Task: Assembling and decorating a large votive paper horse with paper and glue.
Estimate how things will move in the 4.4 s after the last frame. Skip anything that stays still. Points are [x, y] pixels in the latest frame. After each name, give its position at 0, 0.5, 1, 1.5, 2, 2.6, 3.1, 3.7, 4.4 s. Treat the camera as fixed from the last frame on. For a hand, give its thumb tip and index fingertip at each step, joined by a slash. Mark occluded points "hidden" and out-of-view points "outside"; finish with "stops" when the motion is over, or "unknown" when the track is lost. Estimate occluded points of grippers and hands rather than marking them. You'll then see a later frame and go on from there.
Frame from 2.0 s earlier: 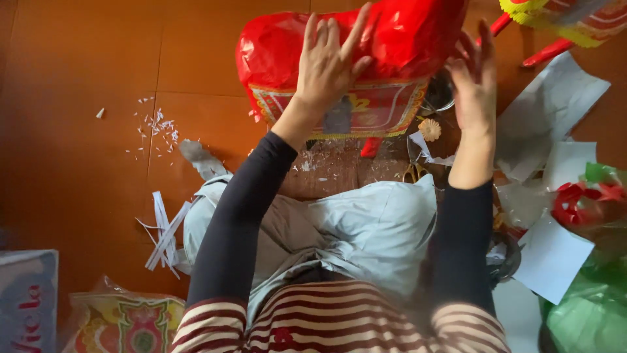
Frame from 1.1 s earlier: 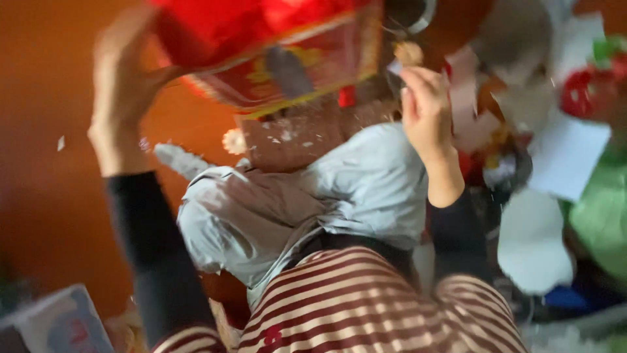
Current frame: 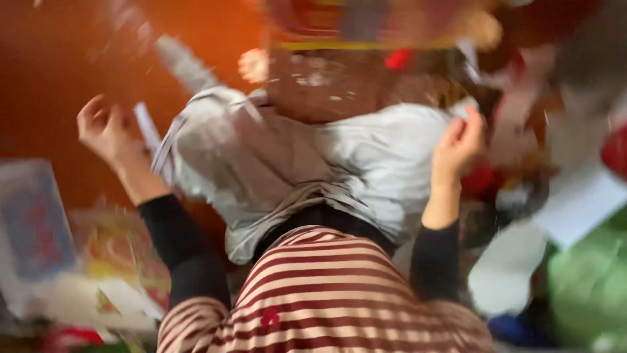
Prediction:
pink and green paper saddle cutout: [120, 257] [120, 257] [120, 257] [120, 257] [120, 257] [120, 257] [120, 257] [109, 317] [103, 316]
left hand: [118, 107]/[104, 99] [100, 157]/[110, 159] [283, 83]/[279, 66] [295, 61]/[303, 60] [280, 80]/[275, 76] [169, 225]/[168, 227] [210, 235]/[200, 240] [213, 230]/[211, 233] [164, 238]/[143, 239]
right hand: [460, 120]/[468, 106] [462, 94]/[468, 79] [329, 130]/[330, 122] [289, 127]/[296, 123] [275, 142]/[279, 131] [346, 94]/[346, 84] [346, 80]/[345, 78] [347, 86]/[346, 84] [346, 89]/[344, 86]

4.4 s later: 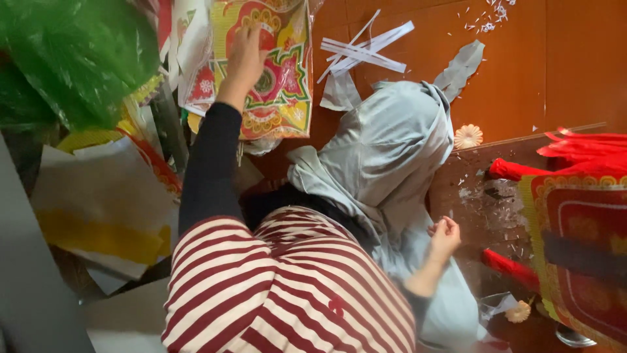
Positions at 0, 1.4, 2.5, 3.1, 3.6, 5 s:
pink and green paper saddle cutout: [266, 82] [259, 81] [434, 68] [501, 279] [482, 232] [477, 209]
thin glue stick: hidden hidden hidden hidden outside [484, 230]
left hand: [263, 52]/[260, 26] [249, 52]/[252, 51] [391, 76]/[391, 69] [476, 241]/[496, 249] [448, 208]/[456, 205] [449, 183]/[460, 171]
right hand: [443, 219]/[444, 216] [439, 214]/[440, 211] [427, 212]/[428, 206] [459, 252]/[461, 243] [562, 351]/[573, 352] [450, 250]/[462, 240]

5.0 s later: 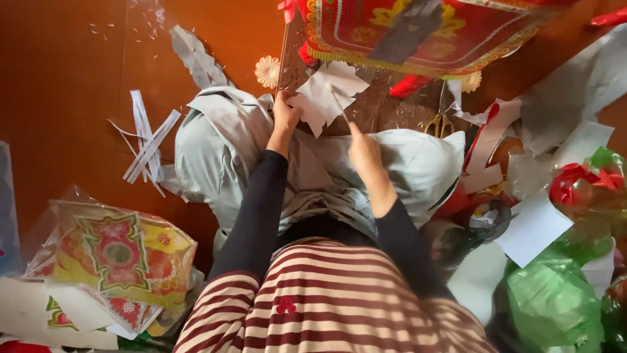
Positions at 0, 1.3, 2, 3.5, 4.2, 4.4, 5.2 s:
pink and green paper saddle cutout: [326, 95] [357, 104] [344, 96] [337, 95] stops
thin glue stick: [340, 106] [344, 118] [333, 92] [379, 121] [386, 108] [364, 105] [356, 112]
left hand: [302, 106]/[292, 92] [307, 114]/[317, 98] [312, 101]/[303, 93] [309, 102]/[315, 97] stops
right hand: [355, 140]/[349, 124] [364, 141]/[354, 136] [349, 120]/[341, 108] [385, 144]/[385, 146] [387, 118]/[388, 126] [365, 107]/[367, 110] [387, 125]/[385, 131]

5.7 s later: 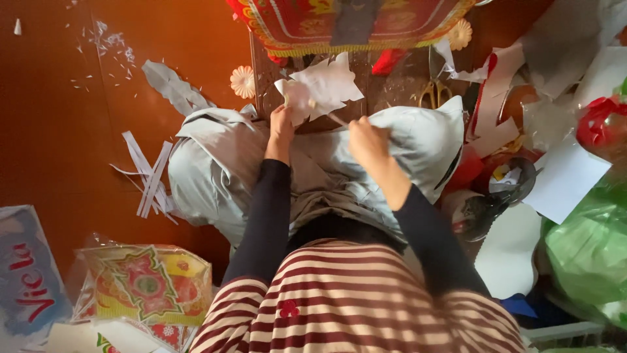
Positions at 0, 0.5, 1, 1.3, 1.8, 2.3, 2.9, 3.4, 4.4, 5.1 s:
pink and green paper saddle cutout: [319, 88] [317, 91] [309, 114] [325, 117] outside outside outside outside outside outside
thin glue stick: [331, 116] [485, 26] hidden hidden hidden hidden hidden hidden hidden hidden
left hand: [292, 105]/[297, 101] [289, 110]/[293, 101] [277, 128]/[279, 121] [289, 122]/[265, 89] outside outside outside [365, 4]/outside [314, 19]/outside [142, 209]/[136, 210]
right hand: [362, 130]/[362, 127] [498, 63]/[500, 44] [335, 120]/[319, 112] [339, 114]/[340, 101] outside outside outside outside [398, 76]/[398, 33] [432, 118]/[436, 121]

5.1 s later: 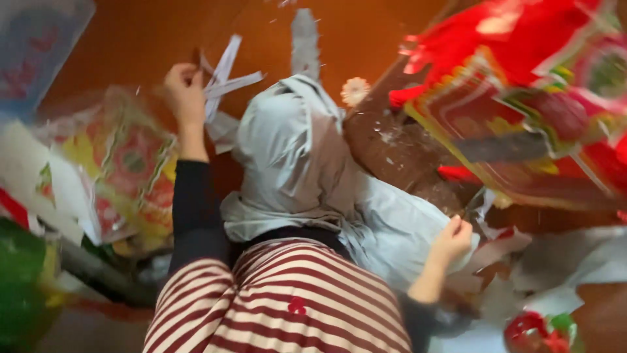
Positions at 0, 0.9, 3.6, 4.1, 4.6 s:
bunch of white paper strips: [233, 84] [172, 69] hidden hidden hidden
left hand: [199, 71]/[194, 67] [175, 69]/[170, 56] unknown
right hand: [456, 215]/[454, 219] [449, 224]/[450, 223] outside [442, 294]/[439, 297] [435, 238]/[443, 232]

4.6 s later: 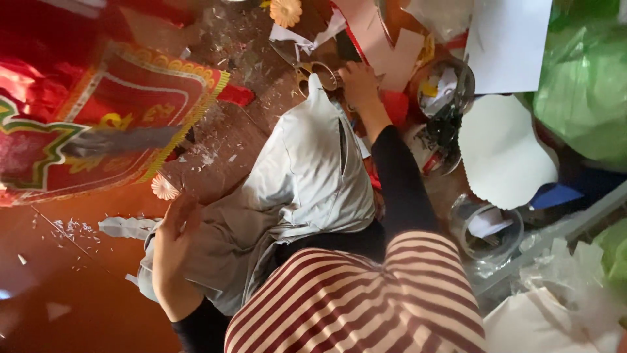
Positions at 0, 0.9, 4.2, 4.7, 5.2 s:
left hand: [196, 213]/[190, 194] [209, 206]/[198, 184] unknown
right hand: [345, 81]/[340, 70] outside unknown

